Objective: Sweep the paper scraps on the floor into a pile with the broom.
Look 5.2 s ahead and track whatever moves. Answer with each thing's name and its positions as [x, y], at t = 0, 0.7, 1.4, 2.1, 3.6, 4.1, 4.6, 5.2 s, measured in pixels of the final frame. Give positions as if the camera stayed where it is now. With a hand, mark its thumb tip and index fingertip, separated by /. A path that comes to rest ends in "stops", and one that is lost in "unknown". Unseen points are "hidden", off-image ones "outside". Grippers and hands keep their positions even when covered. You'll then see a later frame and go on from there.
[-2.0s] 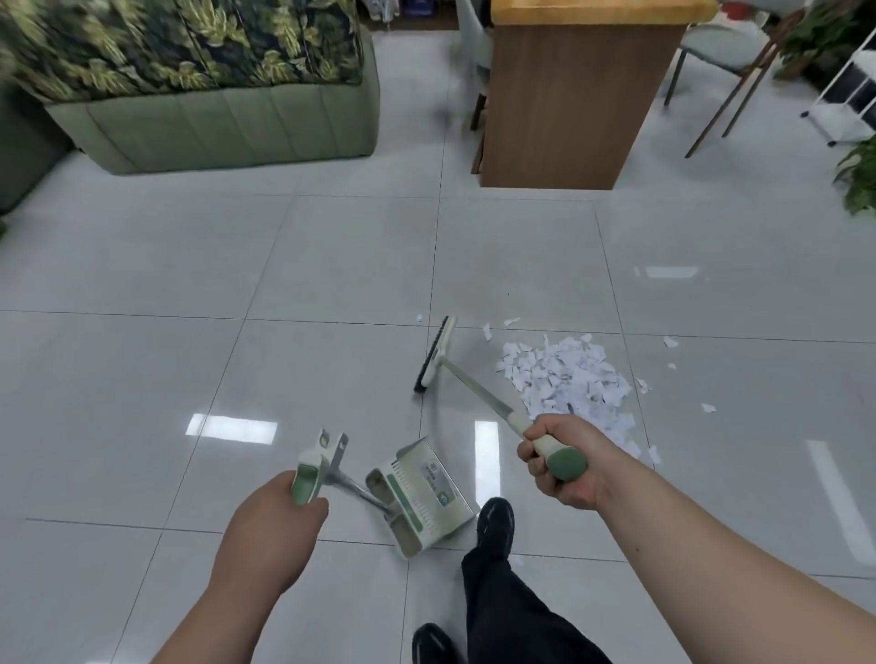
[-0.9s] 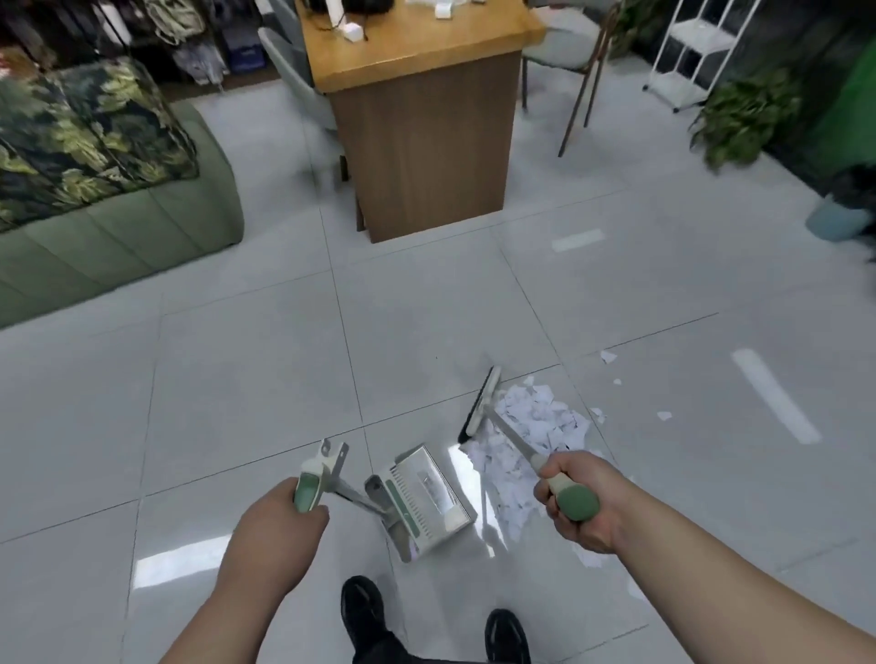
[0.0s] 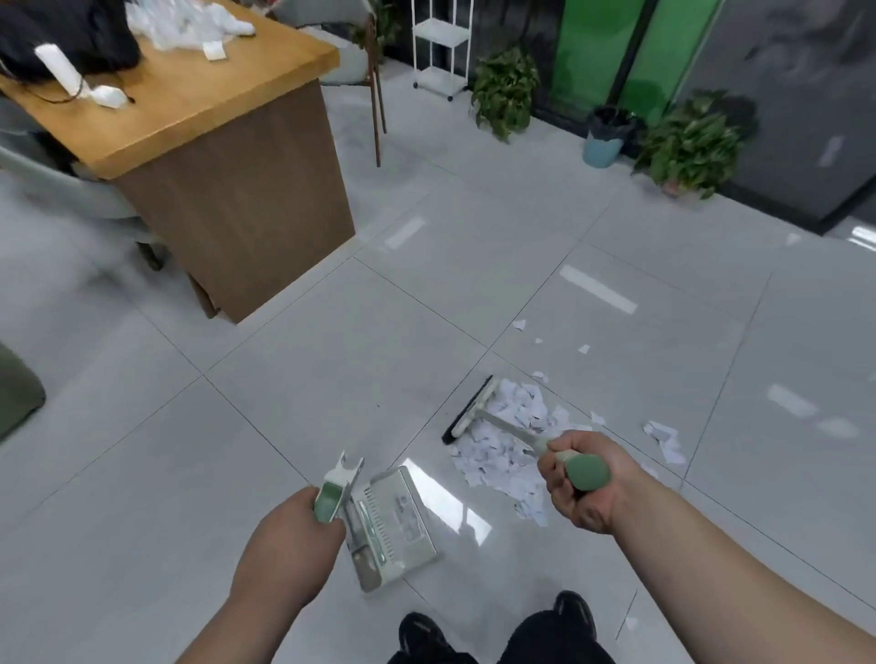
white broom with green-tipped handle: [512, 430] [529, 308] [615, 303] [600, 258] [651, 382] [715, 557] [635, 560] [619, 444]
white long-handled dustpan: [386, 527] [414, 457] [461, 407] [483, 348] [514, 394] [530, 446] [512, 470] [480, 390]
pile of white paper scraps: [513, 445] [543, 400] [597, 352] [550, 305] [587, 362] [552, 457] stops
left hand: [325, 521]/[330, 526] [364, 396]/[362, 403] [471, 287]/[471, 290] [481, 198]/[480, 200] [540, 244]/[536, 245] [562, 310]/[557, 312] [534, 319]/[530, 318] [461, 242]/[458, 242]
right hand: [544, 454]/[541, 449] [553, 331]/[551, 334] [606, 323]/[608, 324] [590, 278]/[588, 281] [645, 386]/[643, 395] [624, 568]/[631, 568] [573, 542]/[573, 536] [549, 461]/[551, 462]

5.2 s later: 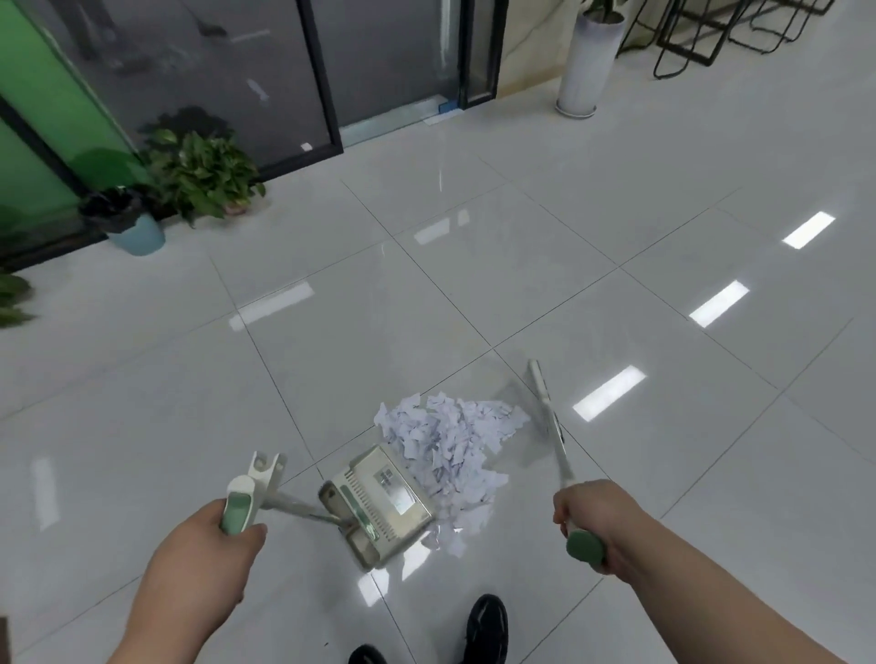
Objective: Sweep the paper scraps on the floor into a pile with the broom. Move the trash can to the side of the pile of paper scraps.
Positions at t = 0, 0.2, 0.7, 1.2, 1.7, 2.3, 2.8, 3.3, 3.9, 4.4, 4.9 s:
white broom with green-tipped handle: [558, 445] [522, 441] [425, 454] [393, 450] [362, 410] [372, 221] [246, 135] [53, 50] [85, 86] [55, 104] [111, 172]
white long-handled dustpan: [372, 505] [319, 519] [268, 546] [241, 581] [347, 526] stops
left hand: [252, 532]/[250, 538] [221, 540]/[220, 548] [199, 552]/[200, 558] [169, 570]/[148, 562] [143, 508]/[120, 472] [250, 283]/[215, 269] [111, 195]/[82, 190] outside outside [30, 143]/[30, 147] [88, 197]/[87, 208]
right hand: [564, 525]/[561, 520] [519, 513]/[518, 507] [443, 510]/[442, 501] [410, 513]/[409, 507] [394, 453]/[395, 436] [374, 160]/[364, 177] [159, 35]/[177, 45] outside [39, 67]/[48, 72] [59, 109]/[61, 107] [115, 176]/[116, 176]

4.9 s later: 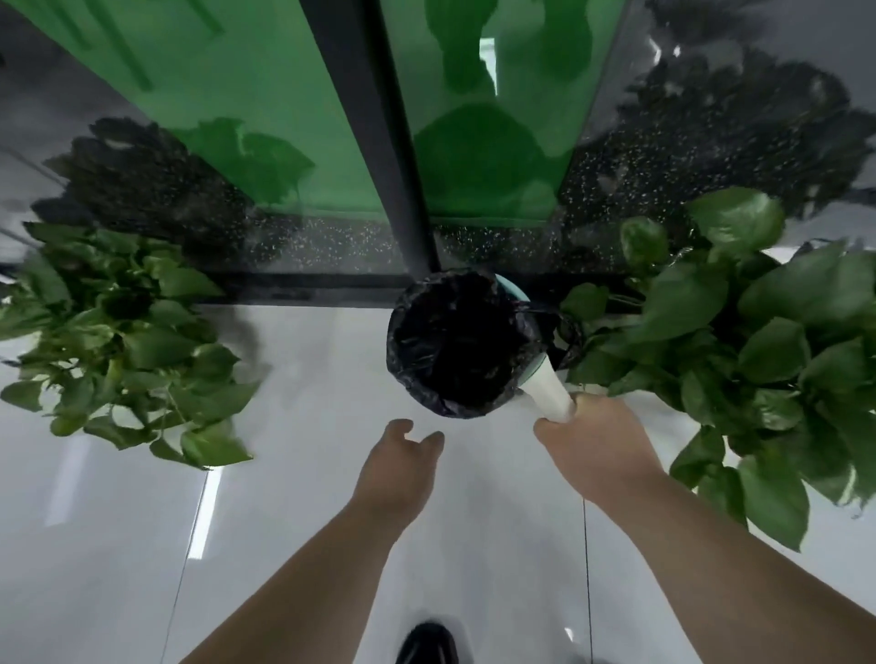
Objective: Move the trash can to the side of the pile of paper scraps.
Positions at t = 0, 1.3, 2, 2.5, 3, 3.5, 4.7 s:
small blue trash can with black liner: [463, 342] [645, 569] hidden hidden hidden hidden outside
left hand: [437, 433]/[413, 423] outside unknown

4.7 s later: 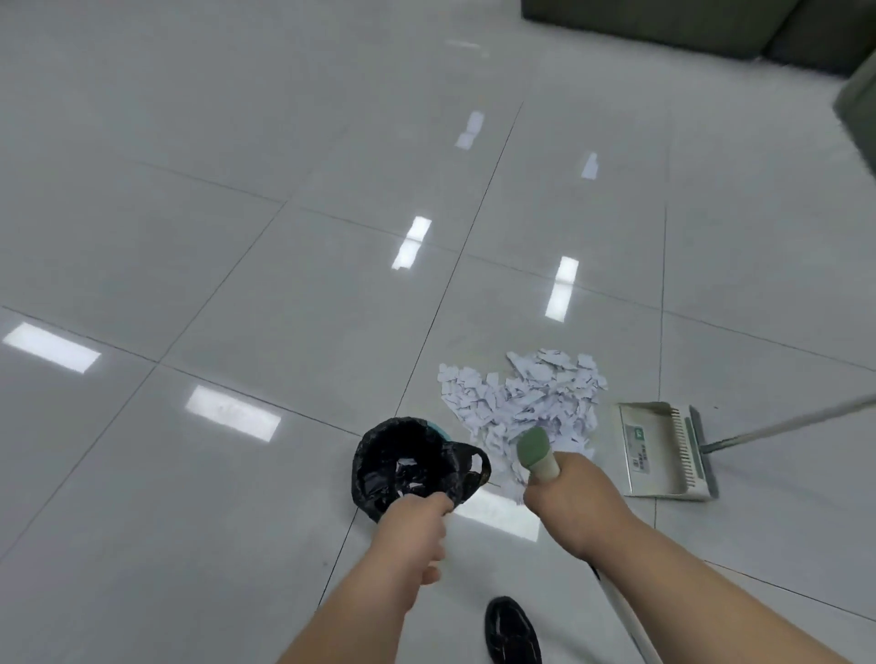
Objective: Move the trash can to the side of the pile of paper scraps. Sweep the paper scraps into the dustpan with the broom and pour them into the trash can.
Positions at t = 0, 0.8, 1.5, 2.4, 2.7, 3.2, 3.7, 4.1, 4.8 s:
white broom with green-tipped handle: [602, 578] hidden outside outside outside outside outside outside outside
white long-handled dustpan: [671, 450] [671, 450] [671, 450] [671, 450] [671, 450] outside outside outside outside
left hand: [447, 509]/[445, 517] outside outside outside outside outside outside outside outside
right hand: [540, 493]/[550, 490] outside outside outside outside outside outside outside outside

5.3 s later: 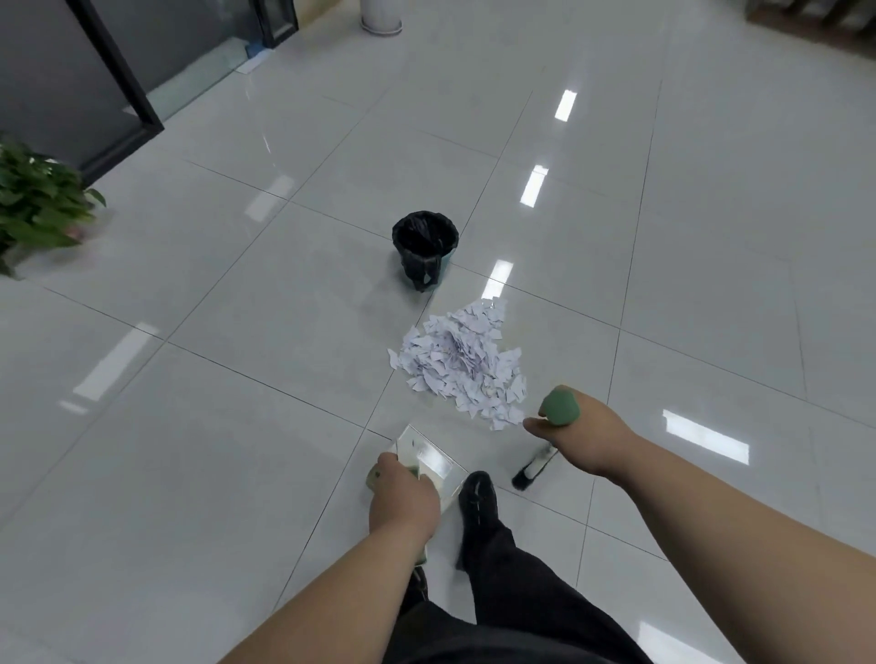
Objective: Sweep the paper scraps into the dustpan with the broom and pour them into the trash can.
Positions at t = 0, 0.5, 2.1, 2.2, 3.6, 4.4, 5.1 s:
white broom with green-tipped handle: [547, 446] [543, 437] hidden [628, 419] [533, 478] [602, 373] [659, 231]
white long-handled dustpan: [422, 467] [416, 460] [525, 417] [519, 421] [463, 491] [498, 432] [583, 211]
pile of white paper scraps: [463, 360] [463, 360] hidden [535, 334] [470, 393] [434, 350] [434, 350]
left hand: [418, 479]/[406, 467] [395, 470]/[383, 452] [478, 407]/[474, 404] [472, 411]/[470, 407] [425, 467]/[419, 456] [414, 415]/[414, 409] [501, 225]/[498, 228]
right hand: [525, 418]/[550, 422] [529, 406]/[536, 400] unknown

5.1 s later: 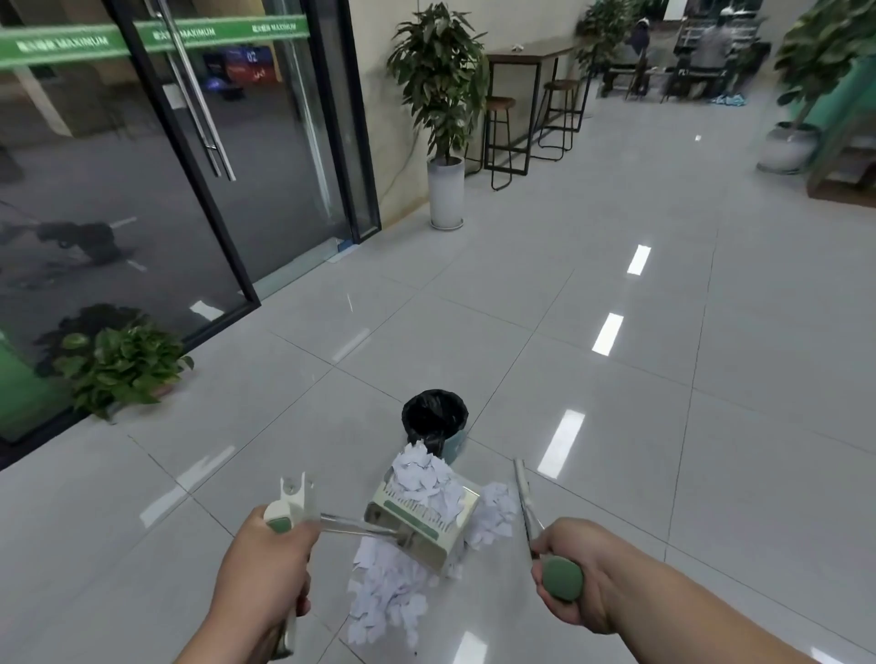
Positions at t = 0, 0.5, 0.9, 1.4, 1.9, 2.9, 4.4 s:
white broom with green-tipped handle: [534, 523] [543, 481] [546, 460] [546, 434] [551, 444] [561, 467] [536, 435]
white long-handled dustpan: [419, 509] [448, 418] [445, 379] [441, 354] [433, 356] [438, 368] [399, 352]
left hand: [312, 529]/[302, 535] [360, 436]/[356, 446] [374, 390]/[378, 391] [393, 370]/[398, 360] [418, 380]/[414, 361] [415, 465]/[444, 430] [348, 423]/[353, 398]
right hand: [537, 560]/[534, 551] [548, 496]/[544, 494] [553, 473]/[550, 473] [553, 447]/[553, 448] [561, 458]/[559, 460] [575, 481]/[575, 485] [547, 468]/[546, 464]

